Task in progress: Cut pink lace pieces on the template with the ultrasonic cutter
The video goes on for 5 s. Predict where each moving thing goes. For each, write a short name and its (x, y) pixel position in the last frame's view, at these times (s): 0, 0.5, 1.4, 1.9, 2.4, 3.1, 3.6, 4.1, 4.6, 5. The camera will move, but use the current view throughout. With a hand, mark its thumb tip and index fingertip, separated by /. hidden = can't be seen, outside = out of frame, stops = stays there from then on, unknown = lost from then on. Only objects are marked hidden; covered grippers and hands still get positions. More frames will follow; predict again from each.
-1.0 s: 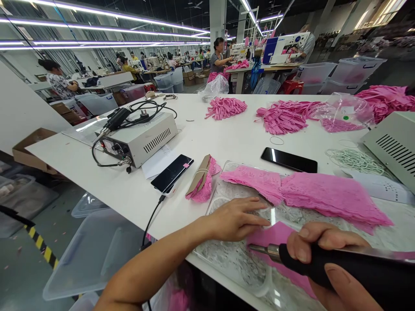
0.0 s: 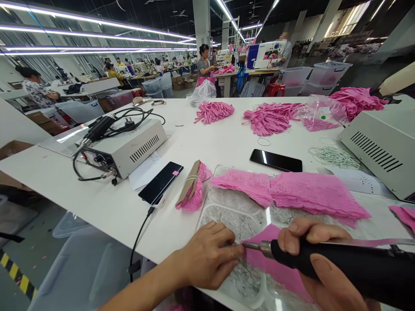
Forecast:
black handheld ultrasonic cutter: (337, 263) outside (395, 239) (377, 240) (367, 246) outside outside outside outside outside
left hand: (237, 262)/(245, 253) (248, 266)/(260, 258) (247, 266)/(256, 257) (244, 268)/(253, 258) (243, 270)/(252, 260) (251, 259)/(264, 255) (264, 255)/(274, 248) (262, 254)/(273, 248) (261, 253)/(271, 247) (258, 253)/(268, 246)
right hand: (310, 250)/(314, 246) (376, 222)/(386, 220) (342, 217)/(352, 216) (337, 222)/(347, 220) (333, 229)/(342, 226) outside (407, 233)/(408, 228) (414, 232)/outside outside outside

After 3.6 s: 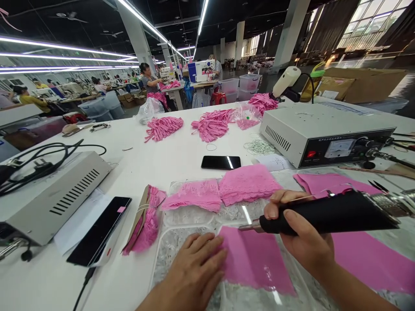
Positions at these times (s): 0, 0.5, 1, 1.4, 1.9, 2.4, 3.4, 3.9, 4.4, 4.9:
black handheld ultrasonic cutter: (321, 214) (324, 213) (339, 214) (345, 214) (379, 219) outside (364, 229) outside outside outside
left hand: (221, 269)/(229, 256) (219, 268)/(228, 256) (219, 268)/(227, 255) (217, 268)/(226, 256) (221, 269)/(232, 257) (273, 260)/(279, 247) (280, 268)/(279, 249) (273, 264)/(279, 249) (273, 262)/(284, 248) (278, 262)/(286, 249)
right hand: (286, 209)/(287, 204) (289, 207)/(290, 205) (303, 207)/(304, 204) (309, 208)/(309, 204) (337, 209)/(333, 205) (367, 218)/(362, 211) (336, 213)/(339, 209) (361, 212)/(357, 206) (367, 211)/(363, 205) (365, 212)/(363, 207)

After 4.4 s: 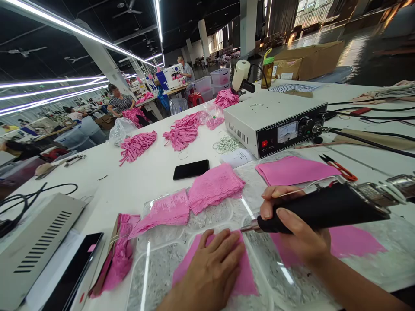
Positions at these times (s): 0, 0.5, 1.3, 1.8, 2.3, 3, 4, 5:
black handheld ultrasonic cutter: (318, 210) (318, 211) (317, 213) (315, 210) (323, 216) (320, 216) (324, 223) (365, 188)
left hand: (237, 266)/(247, 247) (239, 265)/(247, 249) (239, 264)/(247, 249) (238, 263)/(246, 253) (236, 264)/(244, 259) (236, 265)/(245, 260) (242, 280)/(249, 268) (300, 274)/(293, 249)
right hand: (280, 206)/(279, 200) (280, 207)/(280, 201) (277, 209)/(278, 204) (274, 209)/(278, 206) (287, 217)/(286, 212) (281, 222)/(281, 217) (286, 232)/(285, 228) (314, 185)/(316, 180)

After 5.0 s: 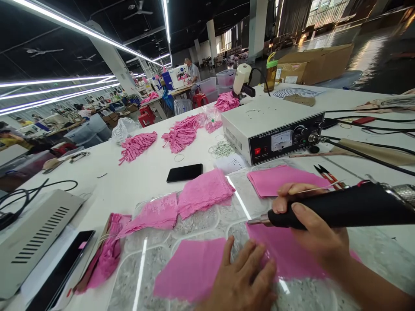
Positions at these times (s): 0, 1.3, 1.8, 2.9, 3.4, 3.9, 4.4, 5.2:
black handheld ultrasonic cutter: (337, 210) (325, 217) (340, 220) outside outside outside (394, 214) (370, 212)
left hand: (277, 290)/(273, 263) outside/(278, 287) (284, 308)/(279, 295) (277, 254)/(284, 246) (293, 246)/(301, 236) (293, 256)/(295, 240) (262, 263)/(263, 242) (263, 263)/(262, 242)
right hand: (291, 202)/(294, 197) (295, 213)/(296, 210) (311, 217)/(305, 212) (412, 197)/outside (385, 197)/(386, 193) (391, 197)/(396, 194) (355, 203)/(360, 198) (327, 202)/(332, 198)

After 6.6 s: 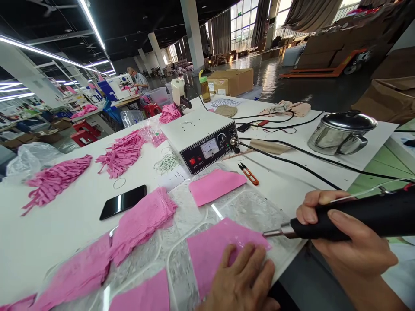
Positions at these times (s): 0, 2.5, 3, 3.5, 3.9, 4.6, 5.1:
pink lace piece: outside outside outside outside outside outside (82, 277)
pink lace piece: (219, 248) (219, 248) (195, 263) (173, 275) outside outside (95, 257)

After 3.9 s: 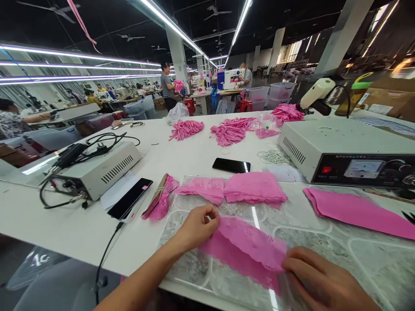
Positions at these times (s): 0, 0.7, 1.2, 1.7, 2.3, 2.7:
pink lace piece: (237, 260) (238, 255) (218, 184) (202, 191) (189, 188) (189, 188)
pink lace piece: (250, 243) (243, 250) (220, 180) (202, 188) (189, 186) (189, 186)
left hand: (219, 222)/(218, 223) (201, 254)/(209, 249) (192, 170)/(193, 170) (186, 196)/(195, 193) (232, 189)/(230, 184) (238, 181)/(237, 175)

